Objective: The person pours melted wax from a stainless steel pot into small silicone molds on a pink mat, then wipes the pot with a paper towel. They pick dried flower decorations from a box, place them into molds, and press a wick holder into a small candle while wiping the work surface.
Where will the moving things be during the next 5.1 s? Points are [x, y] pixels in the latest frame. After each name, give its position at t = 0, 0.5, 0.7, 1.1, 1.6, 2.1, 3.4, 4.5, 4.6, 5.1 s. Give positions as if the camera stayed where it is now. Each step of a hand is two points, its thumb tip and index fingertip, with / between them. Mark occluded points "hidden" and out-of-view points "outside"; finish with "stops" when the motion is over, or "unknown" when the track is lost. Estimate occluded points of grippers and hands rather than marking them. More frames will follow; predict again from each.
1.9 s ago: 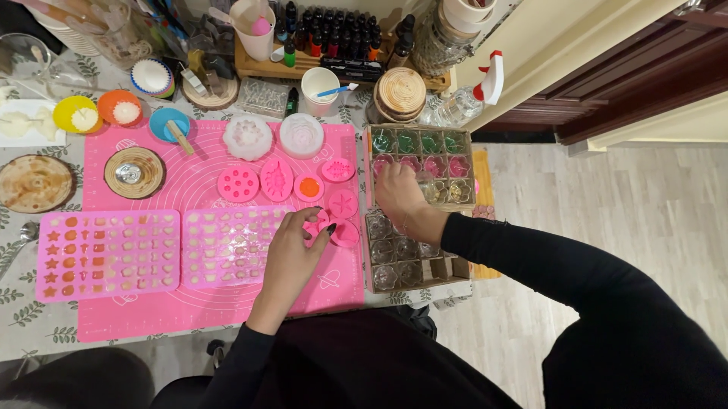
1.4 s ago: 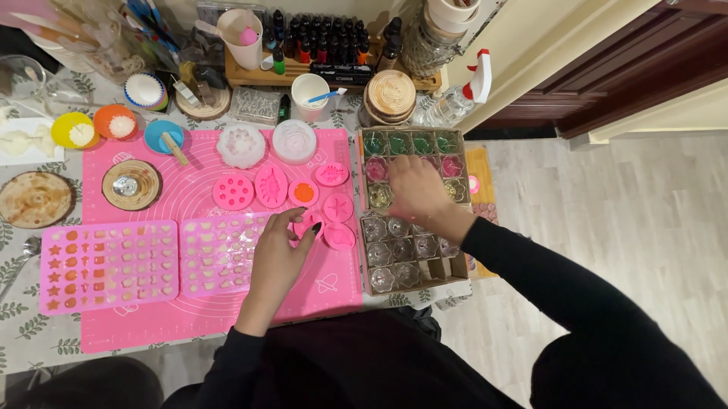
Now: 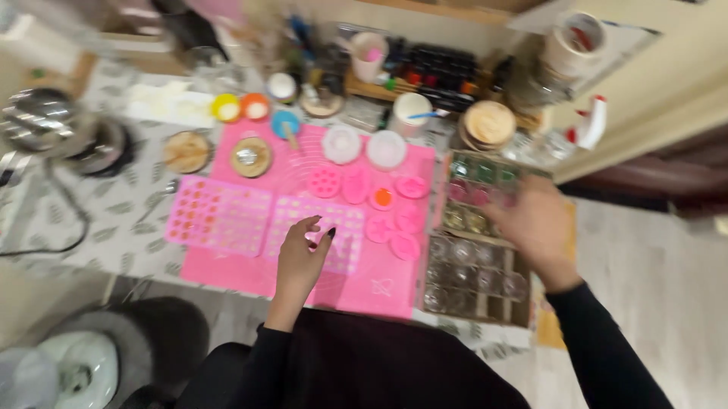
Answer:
small clear glass cup: [498, 201] [343, 181] [252, 152] [226, 152] [203, 146] stops
white paper tissue: hidden hidden hidden outside outside outside outside outside outside [120, 148]
left hand: [329, 235]/[317, 219] [184, 227]/[168, 218] [135, 214]/[124, 199] outside/[0, 115] outside [83, 20]/[76, 18] outside/[42, 1] outside outside [148, 173]/[167, 176]
right hand: [484, 209]/[511, 196] [320, 193]/[344, 163] [222, 164]/[239, 134] [205, 155]/[219, 127] [196, 156]/[222, 134] [199, 162]/[218, 147] [188, 180]/[208, 163] [185, 167]/[203, 156] [150, 156]/[168, 144] [171, 184]/[171, 179]

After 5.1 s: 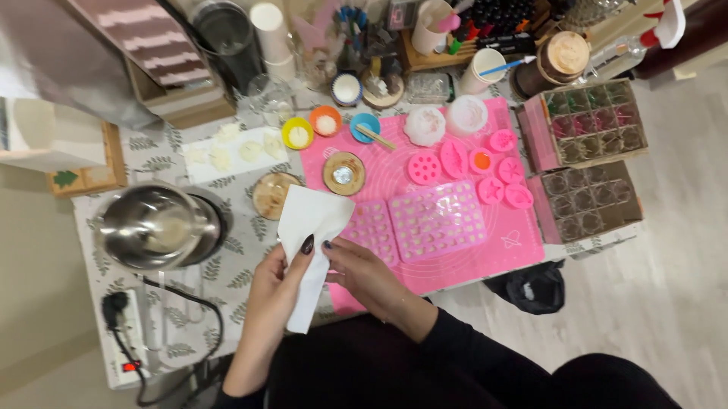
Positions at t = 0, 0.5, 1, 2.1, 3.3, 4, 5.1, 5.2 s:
white paper tissue: [308, 241] [389, 261] [428, 255] [424, 277] [355, 245] [264, 197] [240, 199] [240, 199]
left hand: [304, 251]/[312, 243] [359, 254]/[362, 256] [411, 259]/[408, 254] [406, 279]/[406, 259] [268, 268]/[254, 253] [267, 284]/[261, 266] [280, 268]/[266, 264] [277, 272]/[266, 271]
right hand: [330, 250]/[313, 244] [404, 243]/[397, 241] [437, 240]/[422, 238] [446, 248]/[430, 242] [369, 244]/[361, 241] [262, 182]/[262, 169] [311, 258]/[310, 250] [311, 270]/[309, 264]

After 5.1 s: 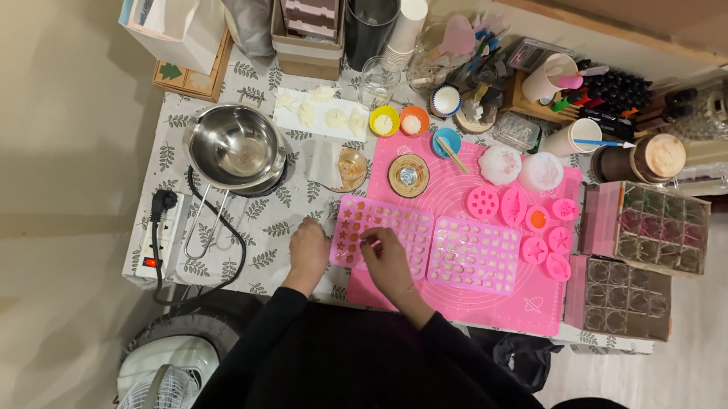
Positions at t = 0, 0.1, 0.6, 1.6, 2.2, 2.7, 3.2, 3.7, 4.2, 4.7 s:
white paper tissue: [324, 162] [324, 162] [324, 162] [324, 162] [313, 172] [178, 122] [231, 133] [246, 134] [170, 78] [327, 179]
small metal spoon: hidden hidden [362, 202] [416, 182] [421, 207] [410, 211] [396, 207] [383, 210] [383, 209] [413, 205]
left hand: [322, 238]/[311, 229] [317, 241]/[309, 235] [366, 222]/[367, 215] [312, 174]/[320, 186] [309, 183]/[313, 185] [193, 152]/[190, 132] [217, 143]/[227, 132] [230, 146]/[238, 144] [160, 112]/[171, 100] [308, 192]/[321, 176]
right hand: [364, 244]/[365, 236] [359, 254]/[358, 248] [376, 240]/[376, 232] [442, 200]/[431, 194] [460, 205]/[446, 207] [453, 210]/[442, 214] [438, 206]/[425, 209] [424, 207]/[411, 212] [427, 209]/[413, 213] [457, 216]/[441, 213]

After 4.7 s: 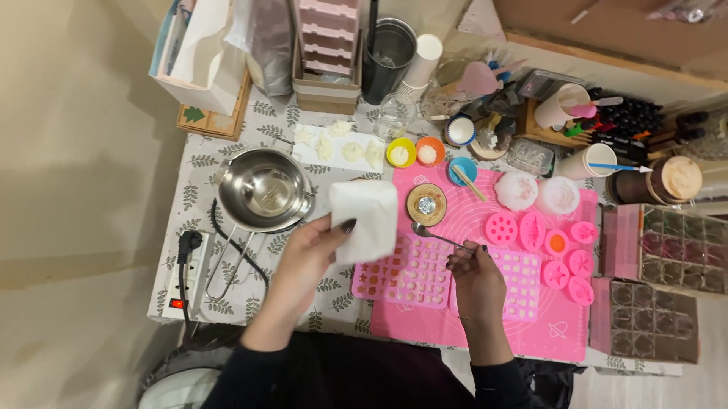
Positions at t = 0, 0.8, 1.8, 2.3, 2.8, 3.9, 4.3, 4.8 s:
small clear glass cup: hidden hidden [369, 199] [388, 207] [401, 208] [366, 186] stops
white paper tissue: [364, 219] [366, 197] [367, 199] [388, 209] [404, 210] [365, 186] stops
small metal spoon: [437, 236] [397, 199] [381, 197] [407, 203] hidden [382, 176] [376, 173] [382, 180]
white paper tissue: [205, 48] [205, 48] [205, 48] [205, 48] [205, 48] [205, 48] [205, 48] [195, 28]
left hand: [346, 233]/[357, 216] [375, 231]/[366, 208] [383, 221]/[352, 192] [406, 221]/[392, 192] [385, 318]/[351, 295] [203, 215]/[322, 201] [143, 93]/[155, 94] [141, 6]/outside
right hand: [483, 248]/[467, 245] [415, 206]/[407, 197] [391, 195]/[383, 193] [413, 196]/[401, 198] [411, 207]/[404, 202] [387, 183]/[389, 167] [379, 183]/[388, 166] [385, 200]/[402, 179]

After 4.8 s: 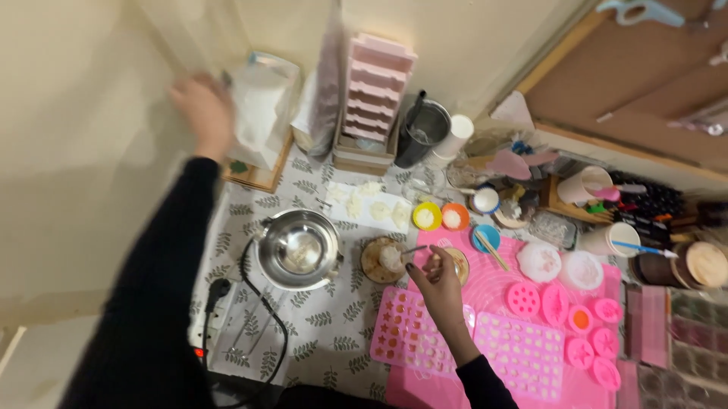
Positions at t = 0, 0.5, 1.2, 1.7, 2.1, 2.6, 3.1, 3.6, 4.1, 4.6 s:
white paper tissue: [257, 105] [264, 306] [485, 395] [499, 390] [494, 376] outside [501, 399] [475, 376] [372, 278] [396, 260]
left hand: [218, 88]/[202, 76] [197, 307]/[210, 290] [440, 399]/[430, 406] [482, 395]/[475, 380] [484, 378]/[487, 375] [485, 383]/[492, 369] [488, 399]/[497, 383] [457, 384]/[460, 360] [375, 292]/[375, 287] [406, 272]/[402, 255]
right hand: [413, 268]/[430, 248] [453, 309]/[446, 285] outside/[503, 399] [539, 386]/[521, 374] outside/[491, 379] [509, 401]/[490, 383] [518, 386]/[500, 376] [492, 366]/[481, 360] [432, 255]/[436, 241] [427, 242]/[425, 238]

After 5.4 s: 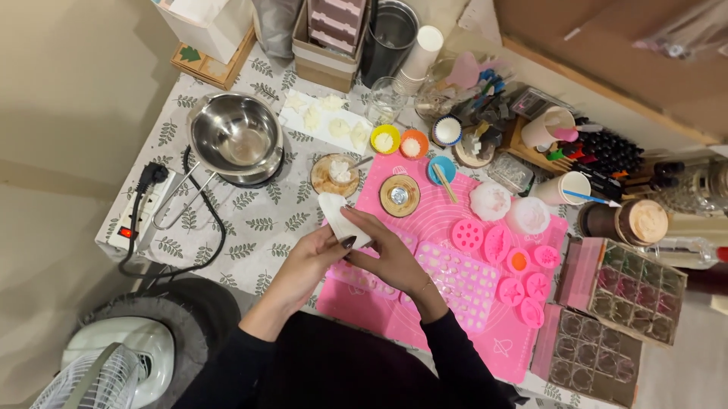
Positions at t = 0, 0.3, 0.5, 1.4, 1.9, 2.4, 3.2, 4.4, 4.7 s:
white paper tissue: [342, 220] [353, 232] [359, 240] [337, 194] [320, 160] [328, 163] [338, 163] stops
left hand: [346, 245]/[359, 231] [347, 251]/[352, 240] [351, 252]/[357, 243] [302, 212]/[295, 200] [343, 184]/[309, 153] [345, 186]/[334, 153] [352, 195]/[340, 161] [347, 194]/[331, 161] [347, 191]/[335, 163]
right hand: [349, 259]/[342, 215] [368, 260]/[357, 229] [371, 265]/[360, 257] [373, 192]/[364, 186] [363, 167]/[369, 154] [360, 175]/[355, 164] [363, 178]/[357, 170] [370, 173]/[365, 169] [360, 184]/[352, 173]

